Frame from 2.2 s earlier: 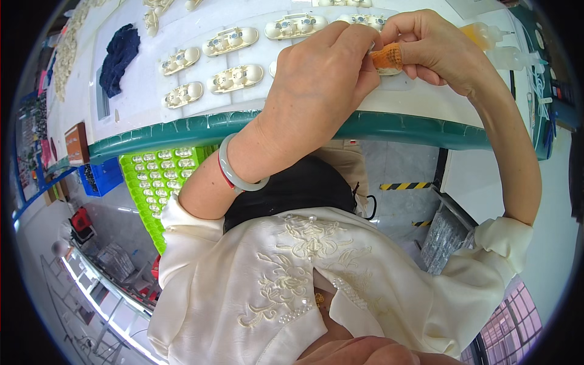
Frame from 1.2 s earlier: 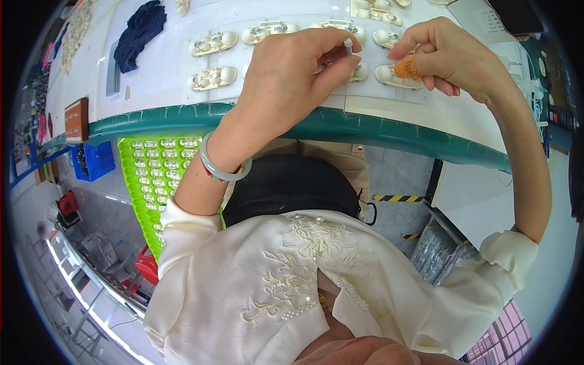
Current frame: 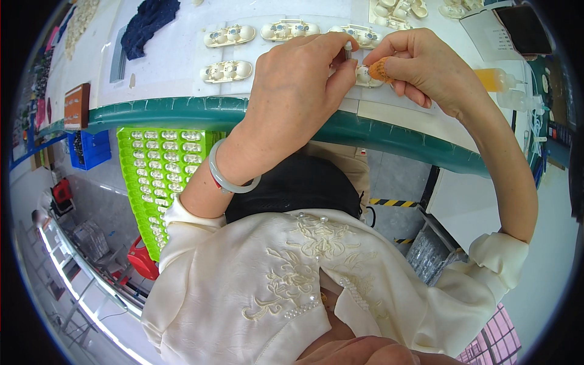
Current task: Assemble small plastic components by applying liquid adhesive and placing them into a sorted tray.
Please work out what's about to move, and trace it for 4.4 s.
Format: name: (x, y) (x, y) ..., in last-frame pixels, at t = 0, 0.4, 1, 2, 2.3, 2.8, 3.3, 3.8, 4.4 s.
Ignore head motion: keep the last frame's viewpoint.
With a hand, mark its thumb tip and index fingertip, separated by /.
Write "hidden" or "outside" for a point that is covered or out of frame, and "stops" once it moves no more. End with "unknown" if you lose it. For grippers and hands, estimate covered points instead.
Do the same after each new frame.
small white-tipped metallic stick: (349, 50) (342, 58) (289, 50) (303, 47) (303, 47) (308, 48) (301, 54) (263, 46) (277, 50)
left hand: (350, 65)/(350, 48) (340, 68)/(345, 53) (291, 66)/(292, 53) (298, 63)/(298, 55) (297, 63)/(298, 53) (302, 66)/(303, 53) (300, 66)/(301, 48) (264, 61)/(264, 33) (278, 63)/(279, 38)
right hand: (378, 68)/(375, 73) (366, 68)/(359, 70) (365, 70)/(363, 71) (373, 68)/(365, 67) (374, 68)/(366, 68) (370, 51)/(356, 46) (323, 63)/(317, 69) (317, 57)/(317, 65) (319, 60)/(315, 65)

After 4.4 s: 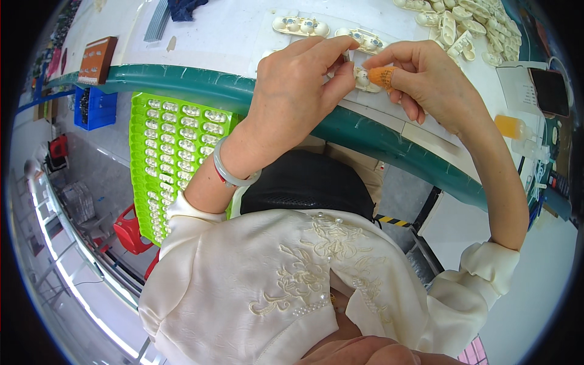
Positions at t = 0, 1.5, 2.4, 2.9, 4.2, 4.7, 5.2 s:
small white-tipped metallic stick: (347, 56) (297, 43) (253, 37) (275, 48) outside stops
left hand: (344, 67)/(353, 45) (299, 58)/(307, 36) (264, 47)/(259, 22) (281, 59)/(282, 36) outside (265, 65)/(264, 43) (235, 41)/(238, 31)
right hand: (383, 76)/(376, 79) (338, 65)/(321, 59) (319, 59)/(323, 64) (309, 55)/(305, 61) (305, 54)/(303, 59) (467, 120)/(459, 110) (496, 157)/(520, 159)

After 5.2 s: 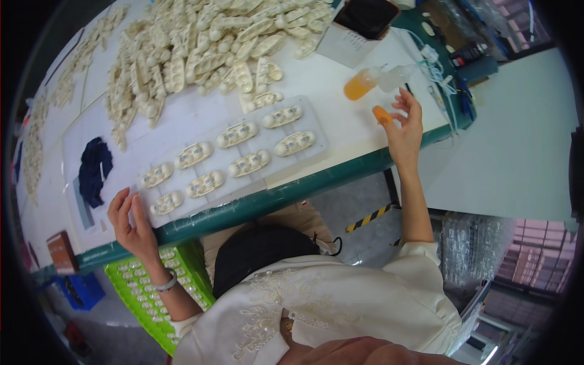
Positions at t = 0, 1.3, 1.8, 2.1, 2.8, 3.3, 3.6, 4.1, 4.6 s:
squeeze bottle of amber glue: (362, 84) (199, 162) (187, 186) (182, 187) (186, 182) (201, 185) (217, 195) (220, 194) (243, 196)
left hand: (135, 202)/(132, 194) (153, 205)/(141, 202) (149, 208)/(138, 205) (147, 209)/(139, 205) (149, 208)/(140, 205) (151, 209)/(140, 205) (139, 207)/(129, 203) stops
right hand: (377, 114)/(401, 91) (187, 178)/(211, 122) (184, 187)/(185, 160) (179, 191)/(180, 162) (181, 193)/(190, 157) (195, 202)/(204, 162) (216, 213)/(213, 178) (215, 215)/(215, 178) (234, 223)/(241, 179)

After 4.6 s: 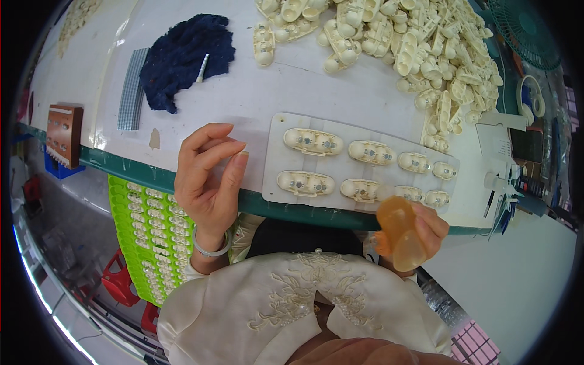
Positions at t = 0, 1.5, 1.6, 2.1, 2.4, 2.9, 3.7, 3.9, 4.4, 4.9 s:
squeeze bottle of amber glue: (401, 231) (408, 221) (406, 219) (410, 220) (429, 234) (426, 221) (433, 222) (440, 225) (439, 223) (445, 228)
left hand: (241, 157)/(236, 144) (238, 151)/(237, 140) (238, 150)/(237, 140) (239, 148)/(239, 138) (239, 147)/(239, 137) (235, 143)/(234, 133) unknown
right hand: (364, 241)/(412, 218) (375, 226)/(420, 207) (373, 225)/(418, 206) (379, 223)/(422, 208) (405, 241)/(442, 224) (394, 231)/(438, 209) (407, 228)/(441, 209) (417, 225)/(447, 213) (415, 222)/(447, 213) (426, 227)/(453, 216)

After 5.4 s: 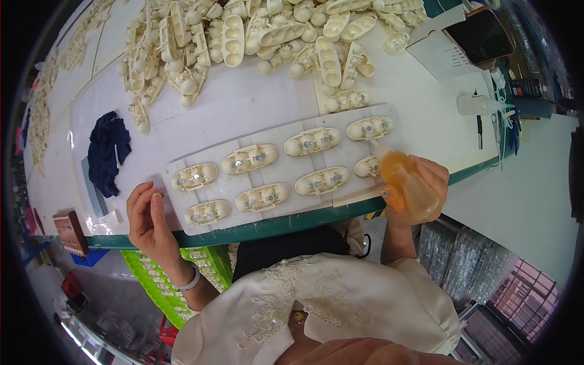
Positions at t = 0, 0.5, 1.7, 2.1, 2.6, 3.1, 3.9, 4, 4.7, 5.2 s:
squeeze bottle of amber glue: (408, 183) (414, 184) (427, 179) (380, 233) (279, 243) (276, 245) (299, 241) (301, 240) (298, 243) (325, 245)
left hand: (155, 198)/(153, 190) (153, 197)/(152, 190) (153, 195)/(153, 188) (165, 190)/(160, 182) (167, 196)/(159, 190) unknown
right hand: (387, 179)/(417, 165) (400, 174)/(423, 165) (416, 169)/(437, 161) (371, 248)/(396, 210) (274, 240)/(272, 227) (274, 236)/(269, 229) (301, 233)/(295, 227) (303, 233)/(297, 225) (297, 242)/(300, 232) (325, 244)/(330, 232)

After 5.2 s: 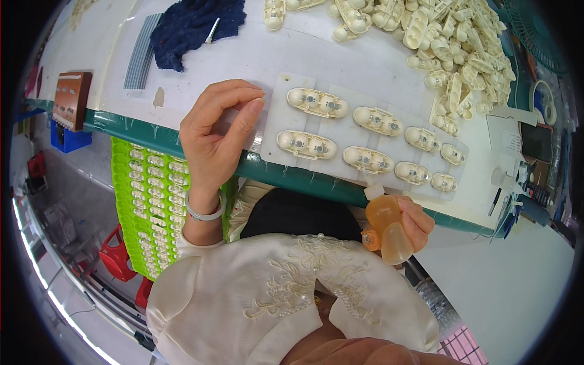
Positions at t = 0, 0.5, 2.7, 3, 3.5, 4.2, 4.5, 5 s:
squeeze bottle of amber glue: (389, 228) (390, 234) (410, 232) (415, 235) (424, 236) (426, 234) (428, 236) (436, 234)
right hand: (386, 227)/(402, 217) (387, 231)/(402, 227) (404, 227)/(424, 223) (401, 231)/(426, 227) (406, 232)/(434, 228) (416, 227)/(437, 226) (416, 228)/(439, 224) (428, 224)/(445, 224)

